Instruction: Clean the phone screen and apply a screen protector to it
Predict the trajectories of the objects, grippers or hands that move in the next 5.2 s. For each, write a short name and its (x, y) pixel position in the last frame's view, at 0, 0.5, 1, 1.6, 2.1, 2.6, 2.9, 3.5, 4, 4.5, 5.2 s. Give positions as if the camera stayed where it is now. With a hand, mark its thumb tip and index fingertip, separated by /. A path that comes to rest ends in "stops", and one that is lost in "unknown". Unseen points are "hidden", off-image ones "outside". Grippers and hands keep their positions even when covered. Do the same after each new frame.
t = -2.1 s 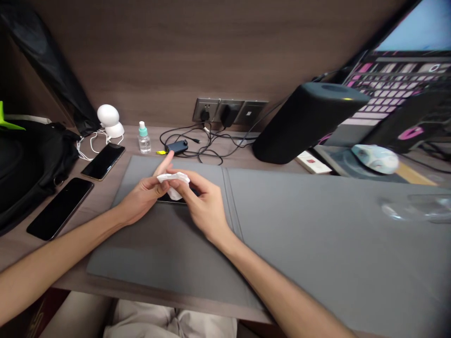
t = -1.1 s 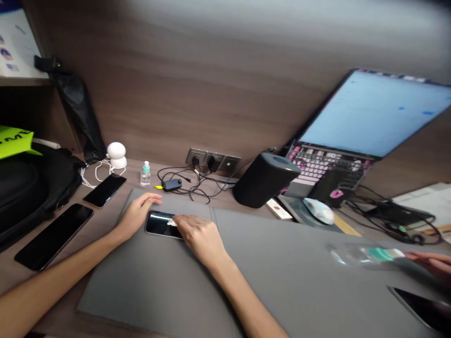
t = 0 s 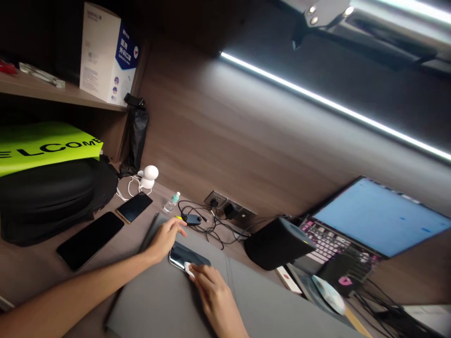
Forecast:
white cleaning wipe: (189, 269) (180, 266) (181, 266) (185, 256) (171, 245) (187, 247) (195, 252) (211, 257) (222, 255) (216, 259) (234, 254)
black smartphone with silver edge: (189, 260) (189, 260) (189, 260) (189, 260) (189, 260) (189, 260) (189, 260) (189, 260) (193, 252) (192, 259) (174, 246)
left hand: (178, 224)/(186, 226) (178, 225)/(185, 227) (179, 224)/(186, 226) (180, 221)/(186, 223) (175, 217)/(179, 218) (174, 217)/(179, 218) (174, 219)/(180, 220) (184, 219)/(187, 224) (200, 256)/(203, 237) (199, 268)/(204, 238) (189, 250)/(184, 219)
right hand: (196, 277)/(186, 270) (187, 270)/(177, 266) (188, 274)/(180, 273) (188, 261)/(182, 260) (177, 255)/(171, 250) (193, 256)/(187, 254) (200, 257)/(193, 261) (214, 259)/(207, 261) (227, 263)/(218, 260) (221, 262)/(212, 260) (243, 250)/(231, 254)

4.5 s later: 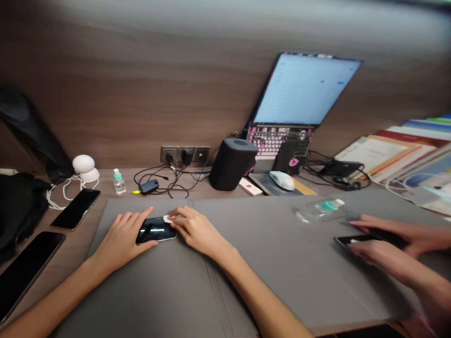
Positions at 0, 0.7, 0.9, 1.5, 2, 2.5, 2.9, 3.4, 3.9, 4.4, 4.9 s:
white cleaning wipe: (168, 220) (185, 204) (182, 202) (174, 212) (170, 232) (165, 231) (148, 240) (144, 247) (143, 242) (137, 239) (159, 228)
black smartphone with silver edge: (154, 230) (130, 230) (142, 236) (154, 235) (160, 240) stops
left hand: (155, 238)/(152, 208) (139, 228)/(126, 202) (152, 248)/(145, 210) (147, 248)/(158, 210) (157, 253)/(155, 211) (142, 242)/(145, 220) (119, 243)/(143, 226) (120, 243)/(137, 225) (121, 244)/(137, 236) (124, 240)/(139, 233) (122, 238)/(138, 230)
right hand: (172, 220)/(166, 222) (189, 197)/(185, 205) (186, 200)/(181, 204) (176, 213)/(174, 219) (174, 235)/(174, 240) (173, 236)/(165, 234) (154, 245)/(149, 246) (152, 251)/(143, 255) (153, 247)/(143, 250) (140, 245)/(139, 249) (164, 232)/(168, 238)

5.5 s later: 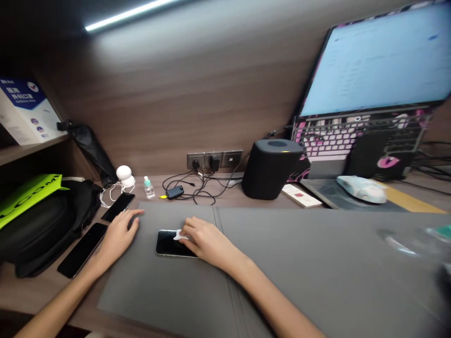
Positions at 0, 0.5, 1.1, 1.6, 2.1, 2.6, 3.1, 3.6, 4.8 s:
white cleaning wipe: (179, 235) (180, 231) (195, 218) (193, 223) (192, 219) (201, 209) (204, 206) (204, 207) (193, 233)
small clear spray bottle with teal collar: (149, 188) (147, 185) (145, 214) (148, 240) (148, 248) (158, 241) (162, 237) (174, 243) (149, 188)
left hand: (137, 218)/(142, 212) (154, 192)/(141, 176) (142, 206)/(146, 186) (151, 224)/(160, 210) (152, 228)/(160, 220) (165, 238)/(175, 230) (163, 234)/(171, 230) (181, 242)/(189, 235) (156, 186)/(146, 170)
right hand: (182, 238)/(185, 239) (183, 231)/(177, 230) (200, 218)/(195, 220) (200, 224)/(195, 227) (202, 221)/(195, 224) (212, 211)/(205, 215) (214, 207)/(205, 211) (214, 209)/(206, 210) (200, 231)/(197, 238)

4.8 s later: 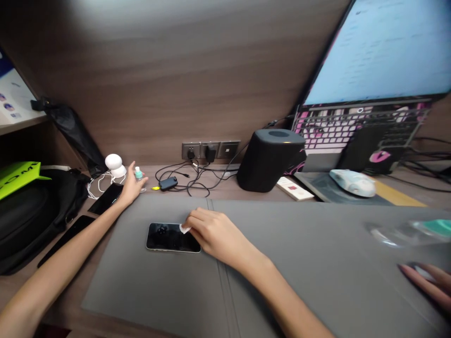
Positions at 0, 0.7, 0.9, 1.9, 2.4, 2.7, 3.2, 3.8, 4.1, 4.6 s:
white cleaning wipe: (185, 228) (186, 237) (184, 245) (176, 220) (172, 232) (167, 223) (160, 225) (148, 234) (147, 236) (182, 195)
left hand: (147, 178)/(136, 161) (146, 221)/(148, 225) (147, 221)/(147, 229) (144, 217)/(146, 223) (146, 220)/(148, 226) (147, 219)/(147, 225) (147, 222)/(147, 227) (147, 223)/(149, 226) (136, 210)/(138, 219) (140, 176)/(125, 161)
right hand: (192, 225)/(189, 233) (192, 241)/(187, 243) (193, 252)/(182, 248) (176, 232)/(175, 222) (176, 250)/(168, 238) (168, 235)/(166, 223) (161, 235)/(159, 225) (151, 246)/(145, 234) (149, 245)/(144, 237) (181, 192)/(179, 190)

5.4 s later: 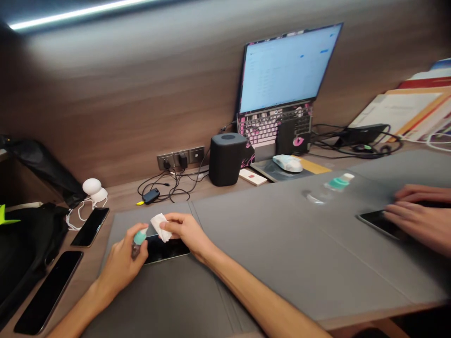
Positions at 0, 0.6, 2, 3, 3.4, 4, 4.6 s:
white cleaning wipe: (161, 226) (159, 234) (145, 249) (142, 241) (153, 252) (175, 252) (185, 253)
small clear spray bottle with teal collar: (137, 243) (145, 250) (119, 206) (125, 201) stops
left hand: (144, 241)/(143, 225) (146, 250)/(150, 235) (124, 208)/(112, 191) unknown
right hand: (159, 226)/(156, 225) (156, 230)/(154, 232) (156, 253)/(146, 252) (151, 251)/(146, 244) (160, 258)/(155, 255) (190, 255)/(174, 252) (203, 254)/(182, 252)

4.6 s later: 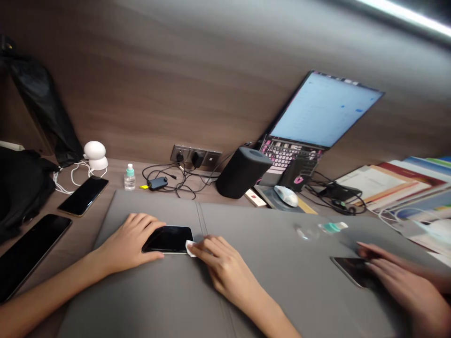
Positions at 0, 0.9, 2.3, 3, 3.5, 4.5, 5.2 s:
white cleaning wipe: (190, 248) (173, 240) (211, 210) (211, 207) (210, 208) (211, 207) (208, 212)
black smartphone with silver edge: (168, 239) (163, 234) (179, 251) (178, 246) stops
left hand: (162, 253)/(167, 226) (149, 248)/(160, 217) (175, 255)/(184, 237) (152, 256)/(169, 243) (152, 256)/(169, 243) (147, 194)/(150, 202) (143, 222)/(153, 213)
right hand: (210, 254)/(187, 246) (184, 246)/(169, 240) (215, 206)/(207, 206) (214, 203)/(207, 203) (213, 204)/(206, 204) (214, 206)/(207, 206) (218, 217)/(202, 215)

